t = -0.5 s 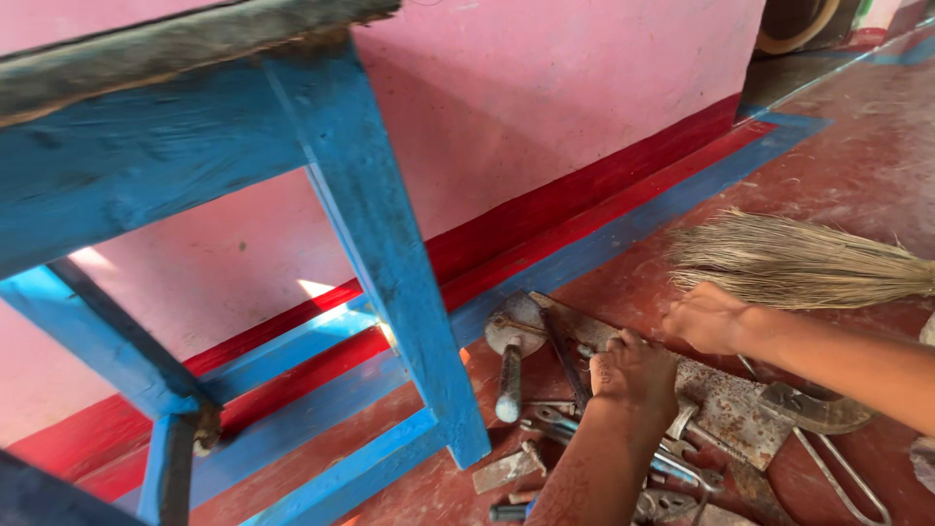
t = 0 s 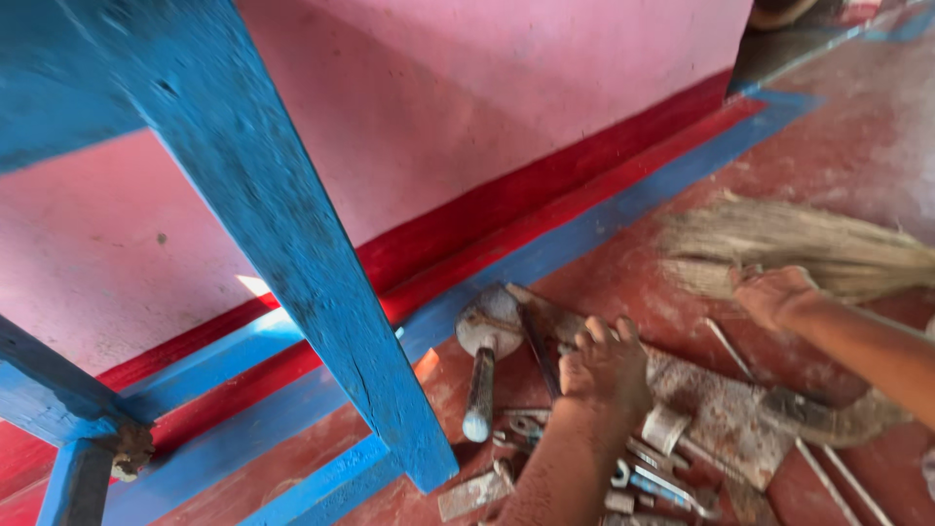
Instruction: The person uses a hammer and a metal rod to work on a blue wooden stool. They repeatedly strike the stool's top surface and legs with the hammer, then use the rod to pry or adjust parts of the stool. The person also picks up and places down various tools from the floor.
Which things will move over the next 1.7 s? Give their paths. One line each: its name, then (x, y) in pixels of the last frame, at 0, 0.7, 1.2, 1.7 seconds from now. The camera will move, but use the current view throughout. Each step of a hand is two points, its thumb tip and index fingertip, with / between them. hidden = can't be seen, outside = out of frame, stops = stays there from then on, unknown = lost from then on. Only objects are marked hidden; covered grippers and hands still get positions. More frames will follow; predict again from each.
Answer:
straw hand broom: (840, 259) (802, 233) (659, 233) (657, 240)
left hand: (635, 389)/(614, 326) (629, 360)/(615, 313) (607, 355)/(599, 309) (631, 360)/(618, 289)
right hand: (760, 296)/(735, 264) (720, 215)/(693, 204) (715, 254)/(708, 200) (730, 282)/(714, 223)

